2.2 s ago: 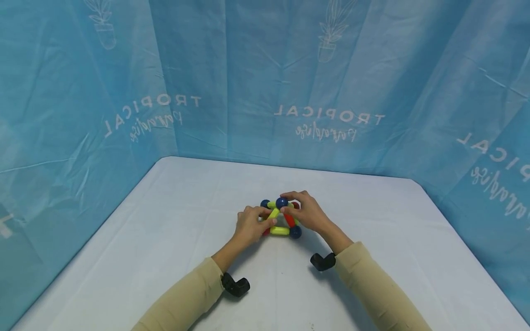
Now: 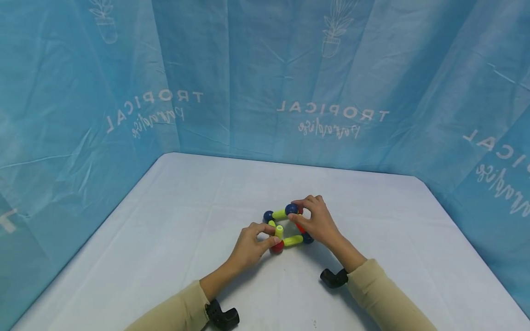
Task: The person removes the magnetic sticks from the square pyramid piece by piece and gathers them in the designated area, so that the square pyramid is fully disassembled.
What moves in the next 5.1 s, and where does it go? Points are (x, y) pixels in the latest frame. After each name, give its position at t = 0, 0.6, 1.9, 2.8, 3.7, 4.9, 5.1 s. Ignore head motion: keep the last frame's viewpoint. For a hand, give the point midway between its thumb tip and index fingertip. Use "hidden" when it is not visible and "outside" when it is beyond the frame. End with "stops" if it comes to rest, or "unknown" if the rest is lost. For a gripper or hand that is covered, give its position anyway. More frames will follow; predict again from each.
lime green magnetic stick: (279, 215) (278, 218) (273, 217) (264, 230) (271, 237) (269, 239) (268, 240)
lime green magnetic stick: (279, 234) (281, 238) (284, 243) (295, 246) (305, 243) stops
left hand: (273, 235) (267, 215) (269, 218) (261, 231) (268, 207) (277, 213) (271, 210)
right hand: (284, 210) (282, 213) (281, 213) (289, 199) (285, 199) (282, 203) (286, 200)

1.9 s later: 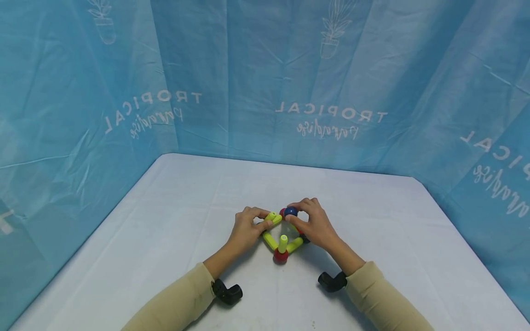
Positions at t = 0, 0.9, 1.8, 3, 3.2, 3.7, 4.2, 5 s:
magnetic stick and ball frame: (284, 234) (282, 238) (286, 237) (284, 240) (283, 240) (269, 238) (262, 235) (257, 233)
dark blue magnetic ball: (291, 213) (294, 203) (291, 202) (289, 204) (293, 202) (299, 203) (306, 213) (306, 226)
lime green magnetic stick: hidden (283, 212) (281, 212) (279, 214) (274, 211) (257, 209) (248, 206) (244, 204)
lime green magnetic stick: (272, 218) (263, 231) (270, 237) (267, 240) (267, 241) (252, 239) (245, 235) (239, 232)
lime green magnetic stick: (283, 244) (294, 247) (303, 244) (302, 247) (302, 247) (285, 245) (278, 241) (271, 239)
left hand: (268, 219) (259, 232) (267, 208) (275, 214) (270, 211) (253, 209) (245, 207) (242, 203)
right hand: (280, 213) (287, 200) (284, 200) (280, 203) (285, 201) (291, 203) (298, 211) (297, 225)

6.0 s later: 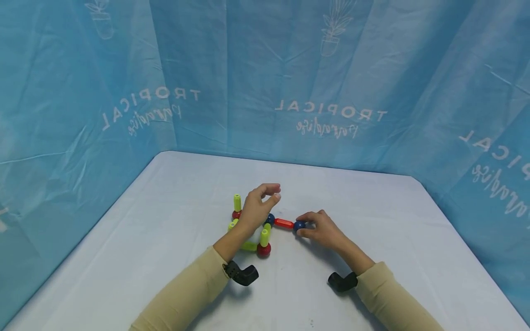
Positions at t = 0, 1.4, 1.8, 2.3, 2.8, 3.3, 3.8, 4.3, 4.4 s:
magnetic stick and ball frame: (252, 233) (244, 232) stops
dark blue magnetic ball: (300, 226) (295, 225) (295, 225) (297, 225) (312, 213) (309, 197) (307, 190) stops
lime green magnetic stick: (233, 227) (223, 230) (224, 231) (224, 232) (219, 233) stops
lime green magnetic stick: (264, 238) (257, 239) (256, 240) (258, 241) (253, 239) stops
left hand: (274, 190) (273, 221) (273, 223) (273, 223) (268, 221) (268, 220) (268, 220) (269, 210) (268, 205)
right hand: (291, 227) (286, 225) (286, 225) (290, 225) (306, 211) (303, 195) (302, 189) stops

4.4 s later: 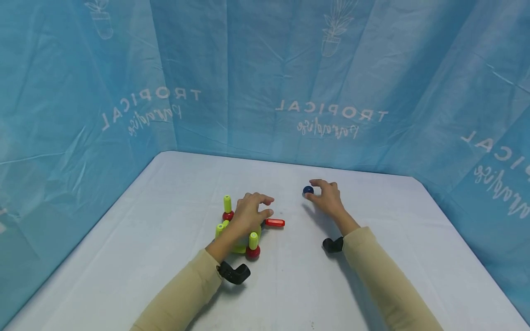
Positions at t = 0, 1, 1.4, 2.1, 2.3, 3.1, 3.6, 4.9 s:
magnetic stick and ball frame: (241, 234) (240, 233) (241, 233) (283, 242) (291, 244) (296, 245) (300, 245) (310, 249)
lime green magnetic stick: (227, 204) (228, 204) (228, 204) (268, 212) (275, 213) (269, 219) (270, 224) (261, 213)
lime green magnetic stick: (219, 233) (219, 234) (220, 234) (266, 244) (275, 245) (281, 246) (285, 246) (295, 248)
lime green magnetic stick: (253, 241) (253, 240) (254, 241) (302, 250) (312, 252) (318, 254) (321, 255) (331, 259)
left hand: (268, 205) (226, 199) (226, 201) (265, 211) (273, 212) (264, 218) (265, 222) (255, 212)
right hand: (301, 188) (248, 216) (245, 220) (283, 227) (290, 228) (297, 230) (298, 228) (287, 226)

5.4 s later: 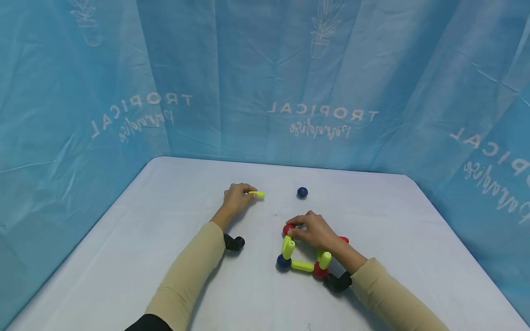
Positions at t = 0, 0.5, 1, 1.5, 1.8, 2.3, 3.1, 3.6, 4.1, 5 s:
magnetic stick and ball frame: (305, 250) (303, 250) (302, 250) (302, 250) (296, 251) (293, 251) (293, 251) (293, 252) (295, 254) (301, 257)
lime green magnetic stick: (288, 250) (288, 250) (288, 250) (286, 250) (277, 236) (277, 227) (277, 227) (270, 225) (262, 232) (268, 235)
lime green magnetic stick: (325, 260) (325, 260) (325, 260) (322, 261) (295, 266) (280, 259) (280, 259) (278, 258) (279, 258) (284, 261)
left hand: (252, 193) (252, 191) (249, 188) (250, 204) (255, 212) (257, 218) (276, 225) (267, 226) (257, 233) (264, 235)
right hand: (282, 229) (281, 228) (282, 227) (280, 231) (290, 231) (294, 233) (286, 236) (287, 237) (291, 239) (277, 235)

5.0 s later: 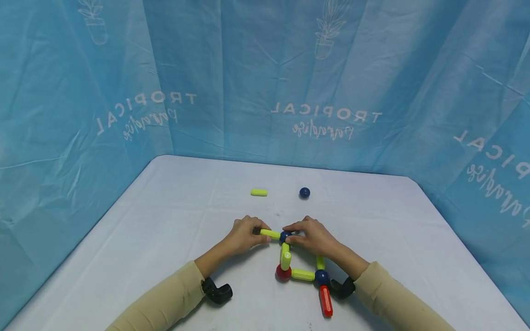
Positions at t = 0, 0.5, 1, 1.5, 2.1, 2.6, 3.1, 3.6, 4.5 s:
magnetic stick and ball frame: (302, 257) (301, 257) (301, 257) (302, 257) (302, 257) (300, 257) (290, 264) (287, 259) (290, 257)
lime green magnetic stick: (270, 234) (269, 234) (253, 206) (257, 197) stops
lime green magnetic stick: (286, 261) (284, 261) (284, 261) (284, 261) (284, 261) (282, 260) (266, 243) (270, 233) (276, 228)
left hand: (266, 234) (265, 233) (251, 205) (253, 196) (253, 195) (253, 195) (253, 196) (254, 194) (275, 227)
right hand: (279, 235) (278, 236) (279, 236) (279, 235) (279, 235) (276, 240) (280, 241) (283, 242) (289, 242)

